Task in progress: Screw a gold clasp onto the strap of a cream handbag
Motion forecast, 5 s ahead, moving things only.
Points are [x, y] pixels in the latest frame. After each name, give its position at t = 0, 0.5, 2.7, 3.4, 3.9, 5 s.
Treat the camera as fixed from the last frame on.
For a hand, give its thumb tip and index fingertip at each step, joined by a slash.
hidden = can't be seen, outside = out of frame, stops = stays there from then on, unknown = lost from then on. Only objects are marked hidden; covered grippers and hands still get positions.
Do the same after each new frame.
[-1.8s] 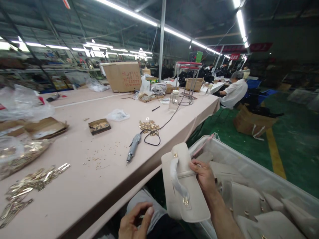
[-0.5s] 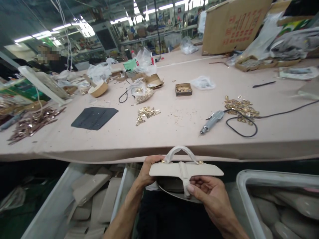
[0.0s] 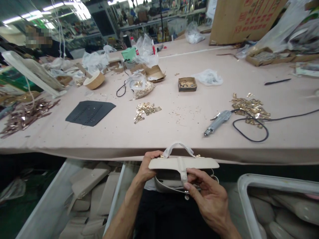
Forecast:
cream handbag: [183, 171] [178, 160] [179, 164] [178, 165] [178, 166] hidden
left hand: [166, 166]/[170, 159] [151, 161]/[150, 154] [177, 170]/[178, 173] stops
right hand: [189, 185]/[189, 171] [185, 171]/[183, 163] [227, 156]/[234, 161] [178, 175]/[180, 183] [177, 177]/[179, 186] [265, 124]/[268, 123]

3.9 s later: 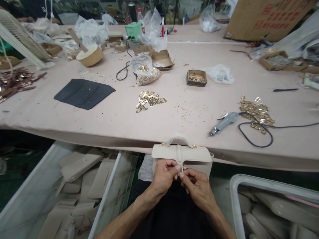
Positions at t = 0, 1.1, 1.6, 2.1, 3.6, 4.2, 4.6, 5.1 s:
gold clasp plate: hidden [268, 127] [270, 127] [275, 132] hidden [185, 166] stops
right hand: [182, 173]/[181, 181] [272, 129]/[274, 129] [264, 128]/[272, 129] [278, 130]/[278, 130] unknown

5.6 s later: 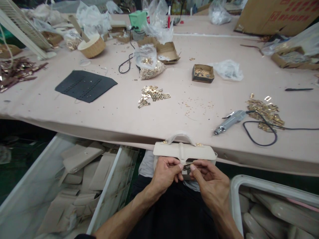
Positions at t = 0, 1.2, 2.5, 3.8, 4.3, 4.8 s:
gold clasp plate: [187, 167] [185, 167] [183, 169] stops
right hand: [192, 168]/[193, 163] [185, 172]/[186, 176] [182, 172]/[188, 179] [181, 175]/[180, 175] [181, 177]/[185, 174] [181, 175]/[183, 170]

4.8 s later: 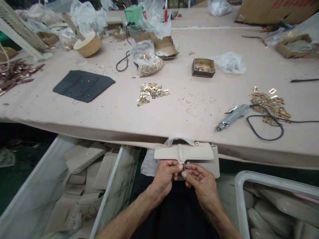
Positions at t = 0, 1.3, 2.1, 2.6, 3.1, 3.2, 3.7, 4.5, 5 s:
cream handbag: [186, 159] [187, 161] [186, 162] [185, 162] [185, 164] [186, 164] [182, 168] stops
gold clasp plate: [183, 168] [184, 169] [183, 170] [183, 171] [180, 171] [180, 170] [182, 158] [181, 149] [180, 149]
left hand: [185, 167]/[181, 169] [185, 168]/[181, 167] [185, 168]/[181, 170] [184, 170]/[180, 173] [180, 168]/[177, 170] [180, 167]/[178, 169] [185, 164]/[184, 153] [187, 152]/[184, 152] [182, 146]/[178, 147]
right hand: [183, 173]/[185, 167] [184, 173]/[187, 169] [182, 175]/[188, 171] [183, 176]/[186, 173] [186, 181]/[176, 176] [185, 179]/[175, 174] [186, 153]/[184, 154] [185, 145]/[184, 146] [184, 121]/[184, 116]

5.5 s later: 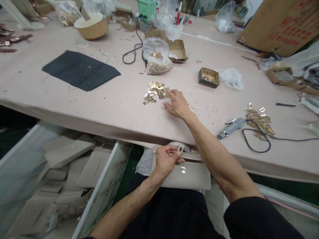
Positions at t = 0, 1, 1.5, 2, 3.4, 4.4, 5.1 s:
gold slotted backing plate: hidden hidden hidden [173, 96] [186, 93] [180, 170] hidden
right hand: [165, 104]/[166, 94] [169, 102]/[170, 99] [172, 102]/[173, 98] [174, 98]/[172, 97] [187, 98]/[185, 97] [181, 173]/[178, 170] [189, 183]/[183, 179]

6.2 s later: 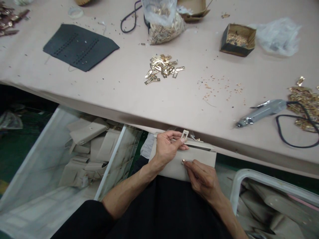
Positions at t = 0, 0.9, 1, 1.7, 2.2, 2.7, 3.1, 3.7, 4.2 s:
cream handbag: [183, 160] [193, 171] [195, 177] [199, 186] [197, 187] [193, 200] [195, 213] [192, 212] [193, 206]
gold clasp plate: [185, 135] [182, 142] [185, 150] [196, 166] [197, 169] [195, 189] [195, 201] [193, 207] [194, 203]
left hand: [190, 139]/[185, 137] [188, 148]/[184, 144] [191, 156]/[188, 150] [201, 175]/[198, 167] [202, 177]/[197, 170] [201, 198]/[195, 189] [202, 213]/[194, 200] [198, 219]/[193, 205] [201, 218]/[195, 203]

